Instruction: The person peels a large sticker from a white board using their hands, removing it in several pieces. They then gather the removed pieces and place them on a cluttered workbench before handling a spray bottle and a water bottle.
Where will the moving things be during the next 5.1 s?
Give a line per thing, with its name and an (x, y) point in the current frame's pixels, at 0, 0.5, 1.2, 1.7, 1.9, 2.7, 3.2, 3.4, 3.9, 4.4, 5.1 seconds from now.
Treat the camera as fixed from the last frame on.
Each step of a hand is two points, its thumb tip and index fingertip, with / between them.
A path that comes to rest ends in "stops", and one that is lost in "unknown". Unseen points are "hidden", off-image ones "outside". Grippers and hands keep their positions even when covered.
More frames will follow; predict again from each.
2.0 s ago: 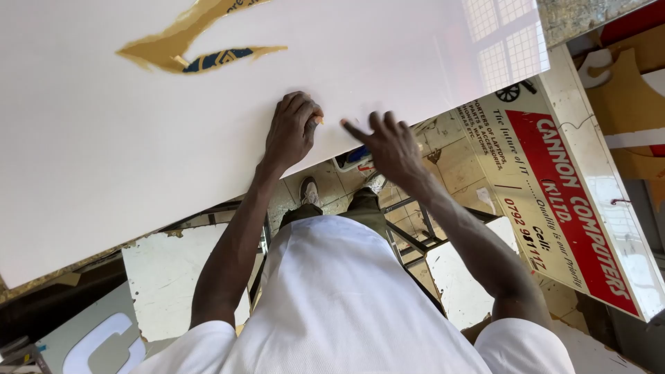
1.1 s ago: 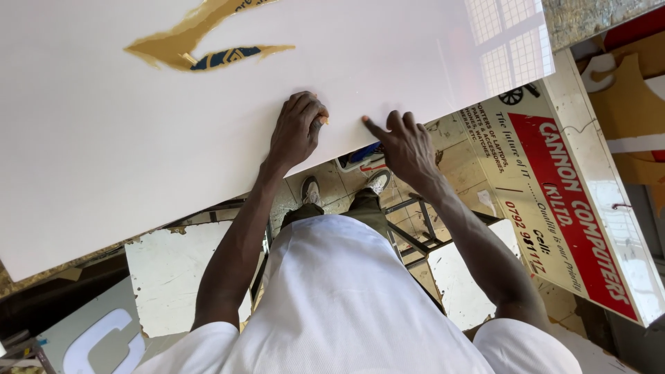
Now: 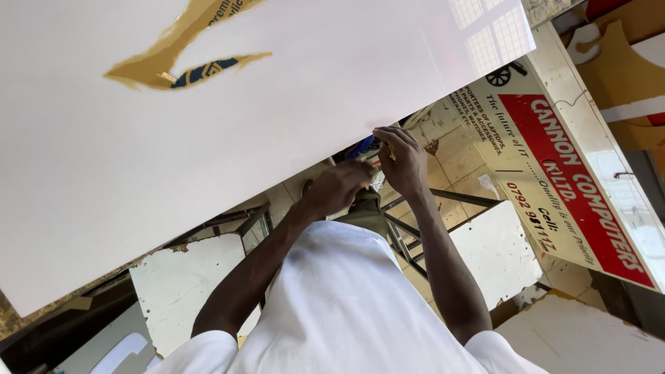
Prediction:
crumpled brown sticker scrap: (390, 153) hidden hidden hidden (382, 169) (368, 143) (301, 144) (290, 179) (382, 53) hidden hidden
left hand: (366, 180)/(373, 182) (321, 141)/(324, 141) (319, 141)/(322, 142) (315, 139)/(318, 141) (325, 138)/(328, 140) (367, 147)/(366, 136) (291, 153)/(289, 138) (270, 185)/(273, 173) (336, 137)/(335, 134) (356, 83)/(354, 81) (120, 96)/(90, 77)
right hand: (384, 143)/(372, 129) (358, 183)/(337, 168) (344, 170)/(346, 129) (361, 157)/(360, 149) (373, 148)/(363, 143) (391, 100)/(365, 129) (299, 117)/(293, 120) (288, 185)/(271, 163) (386, 62)/(379, 44) (361, 70)/(352, 53) (148, 73)/(107, 78)

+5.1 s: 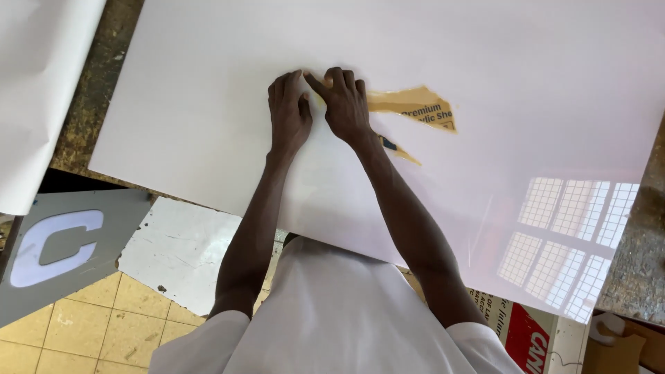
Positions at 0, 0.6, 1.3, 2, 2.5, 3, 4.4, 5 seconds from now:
torn tan sticker piece: (319, 92) (319, 92) (319, 92) (319, 92) (332, 100) (334, 103) (491, 154) (359, 124)
left hand: (304, 94)/(302, 71) (299, 88)/(301, 75) (309, 94)/(308, 82) (316, 92)/(315, 86) (323, 88)/(319, 89) (325, 88)/(325, 90) (346, 115)/(334, 108) (348, 122)/(349, 122)
right hand: (333, 95)/(308, 77) (336, 86)/(312, 82) (336, 88)/(317, 82) (339, 89)/(324, 80) (323, 82)/(323, 82) (331, 85)/(331, 88) (523, 137)/(522, 127) (357, 130)/(346, 109)

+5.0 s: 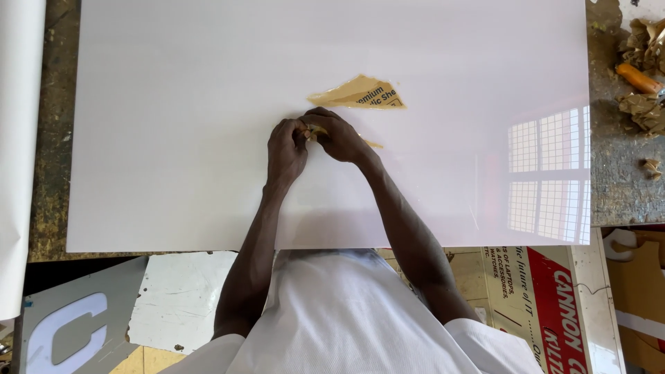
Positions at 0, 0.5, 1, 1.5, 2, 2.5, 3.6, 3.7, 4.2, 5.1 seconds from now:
torn tan sticker piece: (315, 130) (355, 129) (343, 151) (350, 144) (358, 137) (365, 130) (428, 161) (419, 163) (535, 161) hidden
left hand: (304, 131)/(305, 131) (353, 131)/(353, 123) (318, 133)/(310, 116) (253, 125)/(252, 110) (256, 126)/(257, 116) (299, 127)/(304, 121) (383, 125)/(424, 125) (409, 136)/(438, 131) (436, 146)/(461, 140) (404, 158)/(400, 141)
right hand: (316, 136)/(299, 120) (363, 95)/(354, 86) (348, 122)/(341, 113) (300, 141)/(275, 130) (281, 129)/(282, 130) (380, 103)/(371, 103) (422, 168)/(432, 158) (415, 170)/(415, 163) (528, 165)/(536, 155) (451, 146)/(441, 150)

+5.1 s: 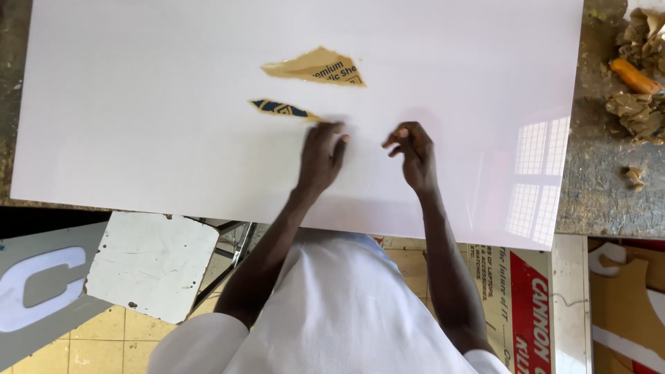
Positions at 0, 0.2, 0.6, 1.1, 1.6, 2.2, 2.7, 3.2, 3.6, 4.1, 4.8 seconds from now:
left hand: (351, 138)/(351, 121) (345, 152)/(346, 128) (339, 145)/(342, 122) (337, 147)/(339, 125) (311, 129)/(314, 115) (307, 122)/(316, 124) (308, 126)/(307, 121) (299, 117)/(308, 116) (295, 126)/(311, 110) (293, 139)/(305, 121) (294, 127)/(302, 111)
right hand: (399, 129)/(389, 133) (372, 122)/(364, 129) (371, 126)/(364, 133) (370, 127)/(363, 134) (371, 126)/(364, 133) (371, 126)/(364, 132) (373, 121)/(366, 128) (372, 119)/(366, 125) (370, 119)/(364, 123) (371, 118)/(364, 121) (341, 115)/(336, 118)

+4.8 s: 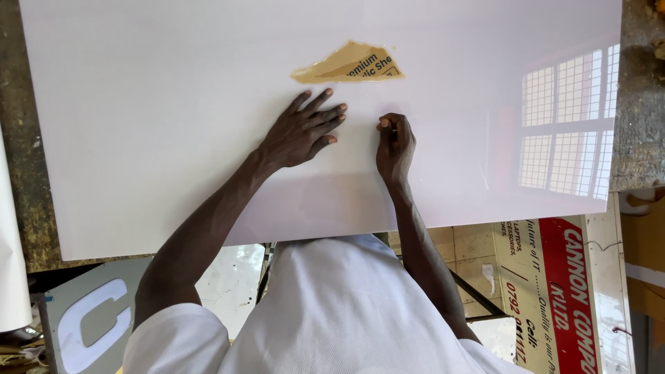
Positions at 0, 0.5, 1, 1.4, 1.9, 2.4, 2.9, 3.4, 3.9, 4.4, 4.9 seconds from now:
blue and tan sticker strip: hidden hidden (301, 138) (258, 160) (285, 135) (304, 116) (286, 127) (294, 132) hidden hidden hidden
left hand: (341, 139)/(342, 119) (330, 118)/(334, 124) (299, 113)/(304, 118) (310, 116)/(312, 118) (335, 142)/(343, 121) (325, 143)/(329, 124) (301, 138)/(304, 121) (305, 137)/(297, 118) (307, 146)/(311, 119) (305, 139)/(305, 112) (308, 139)/(288, 111)
right hand: (388, 118)/(381, 122) (384, 109)/(378, 114) (383, 111)/(377, 115) (334, 111)/(328, 112) (362, 104)/(366, 96) (362, 107)/(360, 100) stops

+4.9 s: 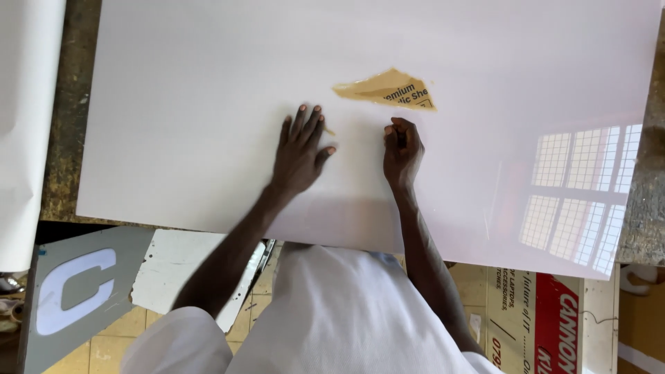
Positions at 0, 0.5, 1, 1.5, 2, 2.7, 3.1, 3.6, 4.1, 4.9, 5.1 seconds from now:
left hand: (336, 148)/(323, 119) (345, 149)/(324, 125) (358, 153)/(334, 133) (342, 155)/(337, 152) (367, 157)/(370, 155) (319, 111)/(318, 89) (322, 107)/(319, 93) (327, 108)/(324, 96) stops
right hand: (393, 128)/(392, 122) (391, 131)/(390, 124) (389, 133)/(385, 128) (387, 135)/(383, 131) (373, 154)/(366, 148) (369, 114)/(346, 103) (361, 97)/(343, 98) (348, 92)/(322, 90) (355, 93)/(337, 93) (368, 97)/(350, 103) (363, 100)/(341, 103)

